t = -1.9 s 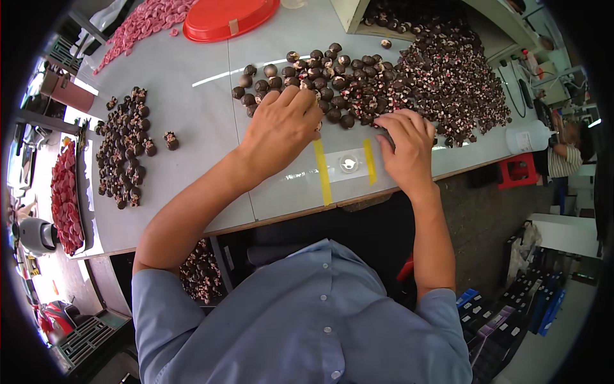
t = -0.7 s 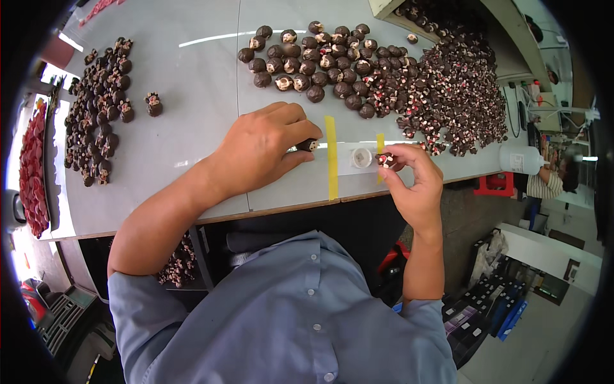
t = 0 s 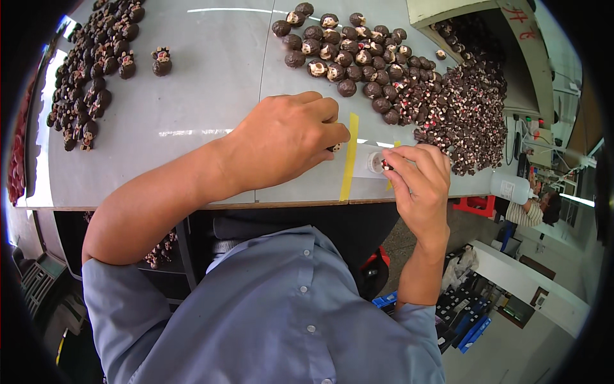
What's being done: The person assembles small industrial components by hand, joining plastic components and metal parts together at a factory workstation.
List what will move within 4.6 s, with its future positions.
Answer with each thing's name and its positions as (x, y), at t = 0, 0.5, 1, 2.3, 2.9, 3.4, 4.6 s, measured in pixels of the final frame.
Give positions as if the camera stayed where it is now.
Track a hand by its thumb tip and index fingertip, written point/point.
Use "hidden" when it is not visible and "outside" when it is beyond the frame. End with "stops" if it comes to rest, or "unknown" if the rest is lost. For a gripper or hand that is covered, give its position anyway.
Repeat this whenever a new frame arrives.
brown round doll head: (333, 147) (341, 151) (356, 164) (275, 87) (171, 73) stops
small red and brown doll body: (387, 165) (391, 166) (379, 172) (271, 72) (173, 59) stops
brown round doll head: hidden hidden hidden hidden hidden (334, 114) (335, 144)
small red and brown doll body: hidden hidden hidden hidden (423, 154) (415, 162) (385, 165)
left hand: (324, 155)/(334, 139) (329, 163)/(346, 141) (344, 181)/(346, 154) (259, 97)/(244, 74) (279, 79)/(280, 43) (311, 115)/(324, 95) (328, 155)/(342, 135)
right hand: (390, 171)/(388, 154) (392, 173)/(391, 154) (365, 179)/(377, 164) (425, 149)/(429, 141) (410, 148)/(415, 145) (397, 162)/(404, 148) (388, 172)/(390, 157)

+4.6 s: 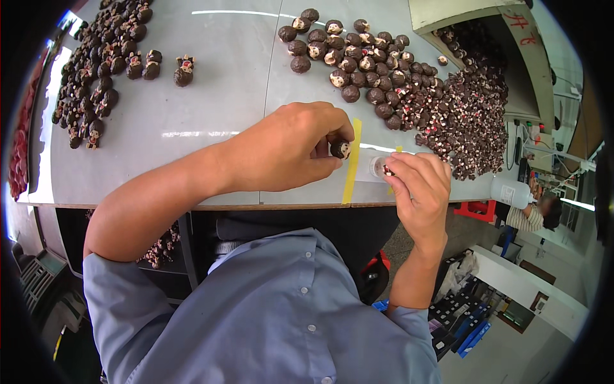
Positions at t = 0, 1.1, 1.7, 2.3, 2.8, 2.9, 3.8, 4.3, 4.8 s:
brown round doll head: (340, 149) (346, 171) (322, 146) (208, 83) (203, 81) stops
small red and brown doll body: (388, 170) (363, 177) (324, 131) (208, 69) stops
brown round doll head: hidden hidden hidden hidden (299, 75) (309, 95) (333, 145) (342, 152) (346, 166)
small red and brown doll body: hidden hidden (448, 171) (433, 168) (409, 165) (408, 170) (385, 170) (389, 172) (382, 179)
left hand: (332, 159)/(346, 140) (335, 187)/(345, 163) (315, 155)/(309, 125) (215, 87)/(198, 56) (289, 84)/(292, 68) (300, 101)/(301, 85) (324, 154)/(346, 138) (332, 164)/(349, 141) (342, 181)/(344, 159)
right hand: (390, 177)/(392, 162) (358, 187)/(367, 171) (437, 172)/(443, 168) (423, 165)/(431, 161) (401, 170)/(410, 154) (400, 174)/(408, 159) (388, 176)/(390, 163) (390, 178)/(392, 165) (375, 187)/(392, 174)

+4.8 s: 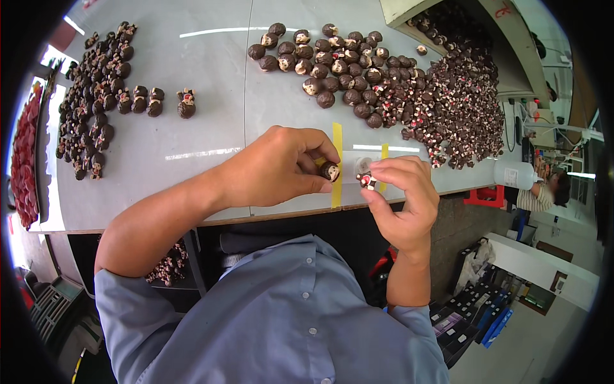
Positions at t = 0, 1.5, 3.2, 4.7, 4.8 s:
brown round doll head: (330, 171) (304, 143) (199, 93) stops
small red and brown doll body: (366, 180) (302, 128) (196, 81) stops
brown round doll head: hidden hidden (308, 133) (320, 154) (320, 157)
small red and brown doll body: hidden hidden (395, 167) (375, 172) (375, 172)
left hand: (329, 186)/(330, 164) (290, 144)/(274, 121) (305, 143)/(313, 129) (315, 167)/(328, 146) (317, 170)/(326, 148)
right hand: (364, 188)/(376, 173) (413, 144)/(418, 134) (388, 174)/(391, 157) (380, 178)/(379, 164) (380, 178)/(379, 165)

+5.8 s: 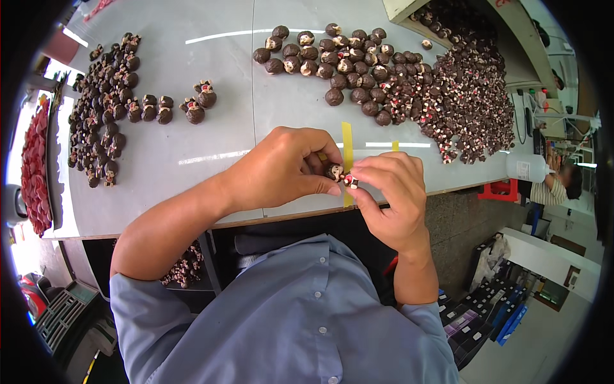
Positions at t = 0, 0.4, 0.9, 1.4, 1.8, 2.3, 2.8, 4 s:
brown round doll head: (335, 172) (331, 182) (294, 131) (216, 98) (210, 97) stops
small red and brown doll body: (350, 180) (346, 176) (294, 117) (214, 85) (208, 85) stops
brown round doll head: hidden hidden hidden hidden (333, 96) (333, 151) (321, 161) (331, 170)
small red and brown doll body: hidden hidden hidden (419, 141) (407, 149) (422, 157) (398, 169) (388, 169)
left hand: (336, 193)/(334, 162) (333, 202)/(338, 169) (297, 140)/(281, 118) (238, 93)/(214, 70) (332, 105)/(317, 82) (322, 159)/(328, 136) (324, 174)/(329, 152) (336, 188)/(340, 160)
right hand: (352, 187)/(357, 172) (350, 185)/(367, 166) (413, 134)/(416, 118) (406, 141)/(414, 136) (396, 149)/(404, 138) (406, 156)/(413, 146) (399, 172)/(400, 154) (396, 176)/(394, 158)

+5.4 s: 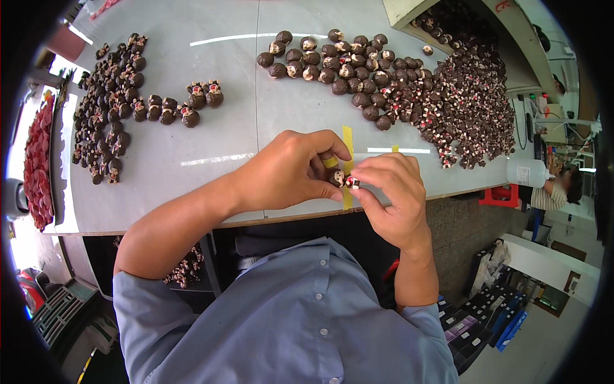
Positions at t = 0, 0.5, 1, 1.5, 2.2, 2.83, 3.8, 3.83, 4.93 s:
brown round doll head: (337, 178) (317, 179) (247, 98) (235, 95) (219, 91) stops
small red and brown doll body: (352, 181) (321, 165) (246, 87) (233, 84) (216, 80) stops
brown round doll head: hidden hidden hidden hidden (320, 133) (332, 161) (344, 169) (344, 169) (339, 178)
small red and brown doll body: hidden hidden hidden (401, 128) (404, 160) (385, 171) (388, 174) (388, 174) (355, 180)
left hand: (339, 198)/(344, 160) (320, 185)/(323, 158) (256, 105)/(241, 82) (265, 92)/(254, 54) (318, 142)/(325, 117) (334, 178)/(339, 156) (338, 184)/(345, 160) (338, 185)/(346, 161) (343, 197)/(349, 160)
right hand: (356, 188)/(358, 173) (392, 171)/(401, 160) (397, 123)/(404, 107) (399, 135)/(405, 123) (399, 167)/(406, 151) (391, 177)/(387, 161) (394, 181)/(394, 165) (393, 181)/(394, 165) (358, 187)/(360, 170)

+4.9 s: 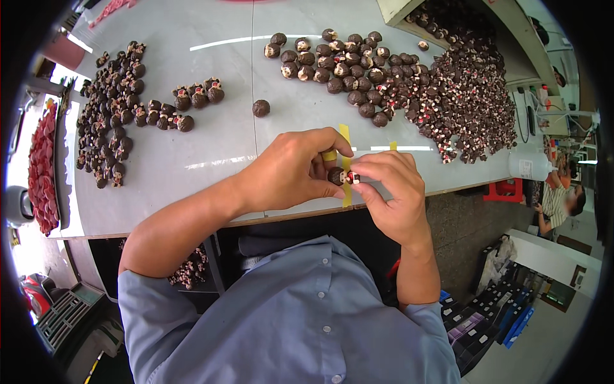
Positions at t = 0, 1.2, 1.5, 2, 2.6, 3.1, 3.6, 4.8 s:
brown round doll head: (337, 176) (303, 145) (209, 89) (221, 79) hidden hidden hidden hidden
small red and brown doll body: (352, 178) (300, 132) (204, 78) (218, 68) hidden hidden hidden hidden
brown round doll head: (261, 108) (261, 108) (261, 108) (261, 108) (261, 108) (261, 108) (309, 129) (312, 161)
small red and brown doll body: hidden hidden hidden (388, 122) (410, 147) (405, 152) (404, 152) (384, 167)
left hand: (341, 195)/(346, 158) (308, 148)/(293, 128) (228, 89)/(202, 79) (231, 77)/(208, 63) (169, 61)/(142, 57) (228, 82)/(209, 57) (312, 108)/(303, 125) (324, 171)/(329, 151)
right hand: (356, 184)/(357, 168) (411, 128)/(416, 115) (397, 120)/(397, 103) (384, 127)/(392, 121) (406, 147)/(409, 139) (400, 156)/(404, 139) (398, 155)/(401, 138) (390, 171)/(385, 157)

